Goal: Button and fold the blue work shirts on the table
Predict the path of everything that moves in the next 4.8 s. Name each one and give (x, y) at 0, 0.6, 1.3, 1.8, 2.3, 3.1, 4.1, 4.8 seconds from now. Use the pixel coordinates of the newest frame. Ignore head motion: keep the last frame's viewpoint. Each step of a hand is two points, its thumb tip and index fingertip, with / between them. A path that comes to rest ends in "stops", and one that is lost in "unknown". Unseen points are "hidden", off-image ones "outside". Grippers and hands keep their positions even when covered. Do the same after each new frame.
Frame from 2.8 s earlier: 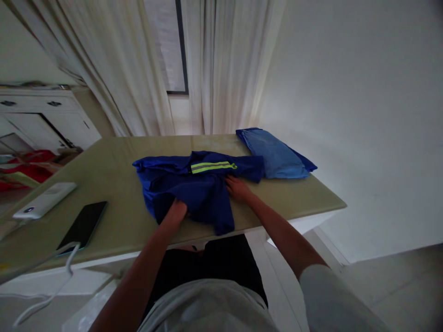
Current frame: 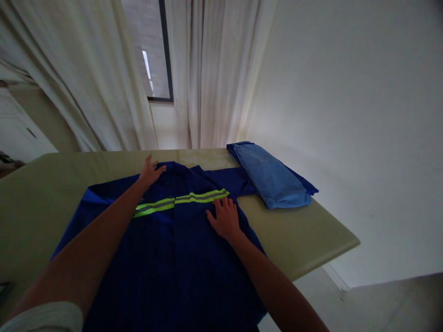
dark blue work shirt with yellow reflective stripe: (173, 242) (169, 248) (175, 247) (182, 261) (177, 263) (187, 246) (187, 234) (187, 221)
left hand: (165, 165)/(152, 154) (114, 212)/(119, 207) (164, 219)/(162, 204) (171, 235)/(171, 224) (145, 239)/(151, 237) (161, 228)/(152, 209) (156, 217)/(152, 202) (171, 232)/(178, 217)
right hand: (208, 211)/(214, 205) (221, 194)/(223, 192) (238, 169)/(241, 172) (254, 173)/(256, 172) (265, 175)/(266, 176) (271, 161)/(271, 156) (217, 209)/(216, 194) (215, 194)/(215, 184)

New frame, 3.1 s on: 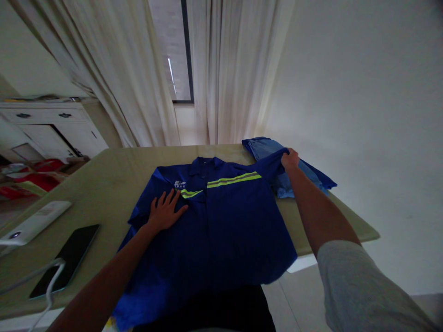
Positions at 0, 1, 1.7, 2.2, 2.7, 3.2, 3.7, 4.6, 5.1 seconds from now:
dark blue work shirt with yellow reflective stripe: (206, 223) (206, 214) (206, 203) (206, 217) (204, 221) stops
left hand: (186, 206)/(179, 192) (182, 197)/(179, 186) (194, 209)/(198, 198) (199, 248)/(201, 222) (189, 218)/(187, 205) (136, 196)/(143, 188) (197, 193)/(194, 184) (203, 191)/(205, 188) (205, 189)/(204, 186)
right hand: (285, 154)/(285, 149) (231, 195)/(231, 183) (229, 183)/(230, 175) (230, 193)/(237, 191) (196, 196)/(199, 189) (202, 195)/(204, 187) (211, 190)/(211, 185) (209, 194)/(214, 192) (209, 196)/(213, 197)

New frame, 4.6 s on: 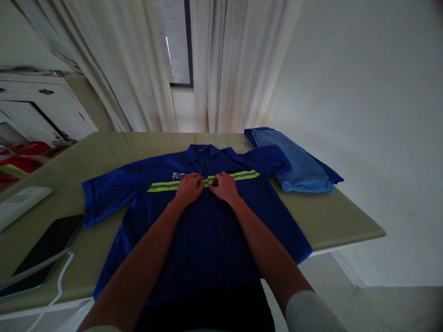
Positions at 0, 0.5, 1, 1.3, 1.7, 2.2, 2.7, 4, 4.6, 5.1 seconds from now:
dark blue work shirt with yellow reflective stripe: (206, 212) (205, 213) (210, 209) (209, 204) (205, 201) (202, 197) (202, 195) (205, 196) stops
left hand: (202, 182)/(203, 178) (204, 179)/(203, 177) (207, 174)/(209, 172) (206, 172)/(206, 167) (202, 170)/(198, 162) (194, 170)/(195, 165) (197, 180)/(193, 171) (208, 185)/(209, 185) stops
right hand: (208, 185)/(214, 183) (208, 187)/(212, 188) (212, 182)/(214, 185) (208, 179)/(211, 182) (205, 173)/(206, 174) (194, 192)/(201, 176) (206, 192)/(202, 183) (213, 192)/(214, 190) (212, 190)/(211, 191) (209, 188)/(213, 190)

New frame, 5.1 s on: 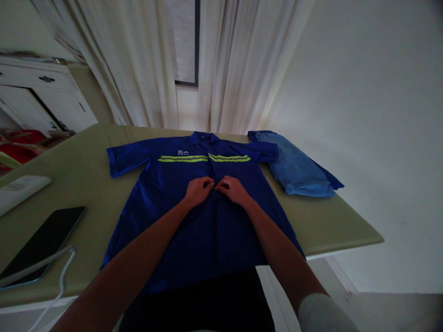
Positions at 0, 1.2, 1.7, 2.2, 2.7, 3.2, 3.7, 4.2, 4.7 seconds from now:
dark blue work shirt with yellow reflective stripe: (209, 196) (208, 188) (207, 185) (207, 185) (206, 185) (206, 185) (205, 185) (205, 186) (208, 205)
left hand: (212, 183)/(215, 183) (210, 184)/(214, 180) (207, 183)/(211, 183) (211, 190)/(211, 193) (213, 186)/(212, 193) (215, 186)/(216, 189) (217, 195)/(219, 191) (214, 192)/(214, 180) (216, 231)/(219, 212)
right hand: (214, 187)/(217, 189) (215, 187)/(214, 183) (220, 192)/(217, 195) (213, 207)/(214, 200) (213, 198)/(214, 198) (214, 194)/(219, 192) (234, 173)/(236, 173) (228, 180)/(226, 177) (216, 187)/(212, 181)

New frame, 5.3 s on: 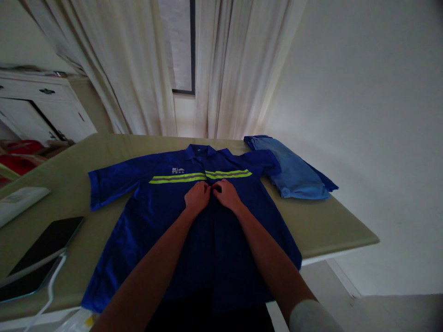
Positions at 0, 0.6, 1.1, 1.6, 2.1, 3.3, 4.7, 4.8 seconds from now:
left hand: (209, 188)/(208, 189) (207, 186)/(208, 186) (206, 185)/(208, 185) (205, 185)/(206, 186) (206, 189)/(210, 185) (201, 189)/(206, 184) (203, 179)/(206, 180) (202, 179)/(205, 180)
right hand: (214, 191)/(212, 190) (210, 190)/(210, 189) (211, 193)/(210, 187) (208, 191)/(208, 191) (213, 187)/(213, 188) (215, 186)/(213, 185) (208, 179)/(206, 177) (207, 180)/(204, 178)

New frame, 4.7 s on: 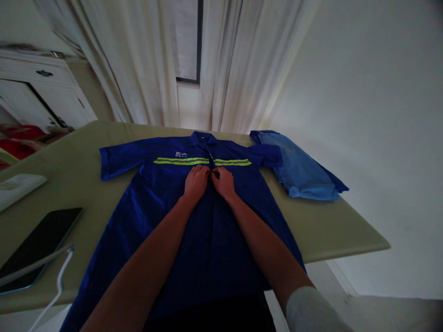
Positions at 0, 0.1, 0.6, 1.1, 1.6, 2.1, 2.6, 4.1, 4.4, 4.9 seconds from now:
left hand: (206, 173)/(209, 174) (206, 173)/(208, 174) (205, 174)/(208, 172) (205, 174)/(206, 168) (206, 172)/(210, 170) (209, 174)/(211, 171) (207, 173)/(207, 174) (199, 188)/(208, 191) (204, 194)/(207, 192) (206, 194)/(208, 192)
right hand: (212, 173)/(210, 171) (211, 174)/(208, 172) (211, 174)/(208, 173) (210, 174)/(208, 174) (213, 171)/(211, 171) (213, 171)/(211, 172) (215, 176)/(211, 171) (207, 200)/(211, 193) (206, 197)/(213, 194) (214, 191)/(212, 190)

